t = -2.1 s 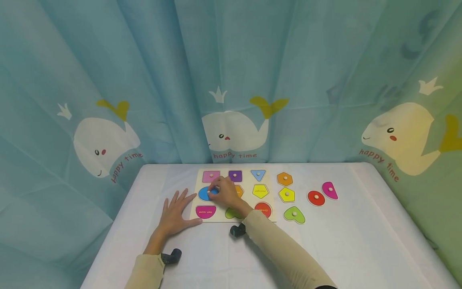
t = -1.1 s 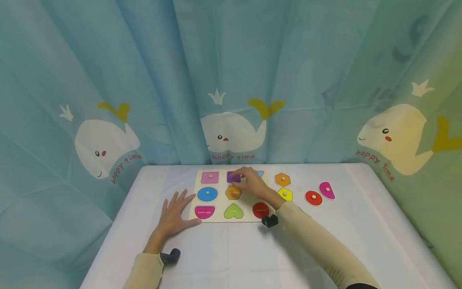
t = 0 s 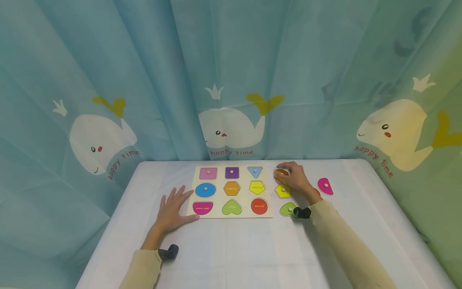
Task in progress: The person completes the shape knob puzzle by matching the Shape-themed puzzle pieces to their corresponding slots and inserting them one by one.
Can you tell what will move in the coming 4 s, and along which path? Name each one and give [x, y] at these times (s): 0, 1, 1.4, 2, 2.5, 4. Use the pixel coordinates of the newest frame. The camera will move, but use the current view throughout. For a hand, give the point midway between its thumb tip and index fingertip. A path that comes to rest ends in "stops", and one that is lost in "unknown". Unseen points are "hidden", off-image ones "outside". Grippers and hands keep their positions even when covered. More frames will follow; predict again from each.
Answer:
orange hexagon puzzle piece: [281, 174] [281, 175] [281, 175] [280, 174] [273, 170] [232, 186]
right hand: [276, 172] [282, 176] [282, 176] [281, 174] [274, 171] [233, 186]

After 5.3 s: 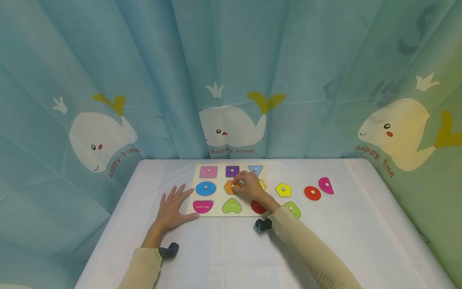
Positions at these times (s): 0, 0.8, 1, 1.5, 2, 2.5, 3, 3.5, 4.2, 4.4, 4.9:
yellow pentagon puzzle piece: [284, 190] [284, 190] [284, 190] [284, 190] [284, 190] [285, 189] [284, 190] [284, 189] [283, 188] [280, 186] [271, 181]
right hand: [232, 188] [239, 176] [245, 175] [262, 178] [279, 186] [283, 190] [284, 190] [283, 190] [282, 189] [280, 187] [270, 182]

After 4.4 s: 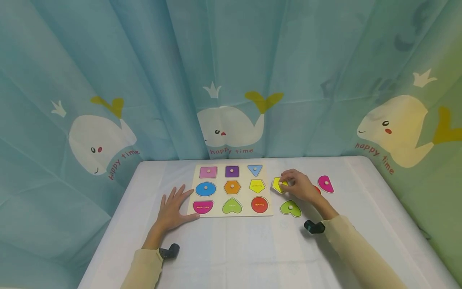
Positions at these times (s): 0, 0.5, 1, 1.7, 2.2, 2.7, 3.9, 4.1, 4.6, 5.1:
yellow pentagon puzzle piece: [279, 185] [270, 181] [259, 183] stops
right hand: [280, 186] [270, 181] [261, 183] [257, 186] [256, 187] [256, 187] [286, 179] [300, 175] [326, 177] [328, 183]

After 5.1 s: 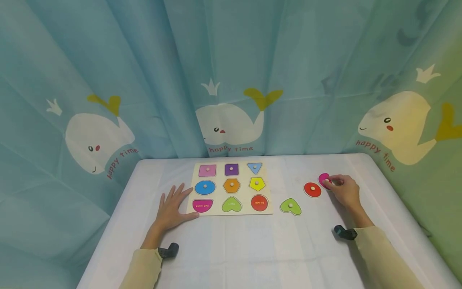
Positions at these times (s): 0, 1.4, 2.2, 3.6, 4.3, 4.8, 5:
magenta semicircle puzzle piece: [326, 181] [306, 166] [257, 169] [203, 203] stops
right hand: [329, 181] [308, 165] [257, 169] [201, 201] [200, 204] stops

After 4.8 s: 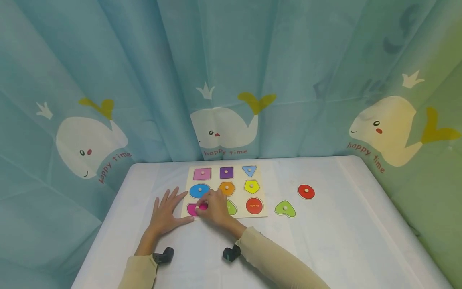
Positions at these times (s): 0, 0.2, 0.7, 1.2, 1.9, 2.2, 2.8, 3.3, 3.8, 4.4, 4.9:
right hand: [195, 209] [195, 209] [195, 209] [196, 206] [212, 200] [226, 200] [258, 199] [278, 202] [284, 209] stops

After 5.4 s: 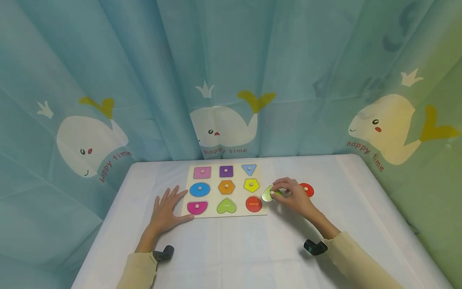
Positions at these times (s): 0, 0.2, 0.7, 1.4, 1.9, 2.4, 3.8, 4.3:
green heart puzzle piece: [272, 193] [264, 191] [245, 194] [228, 204] stops
right hand: [271, 196] [263, 194] [244, 196] [228, 204] [226, 206] [225, 207] [230, 204] [255, 193]

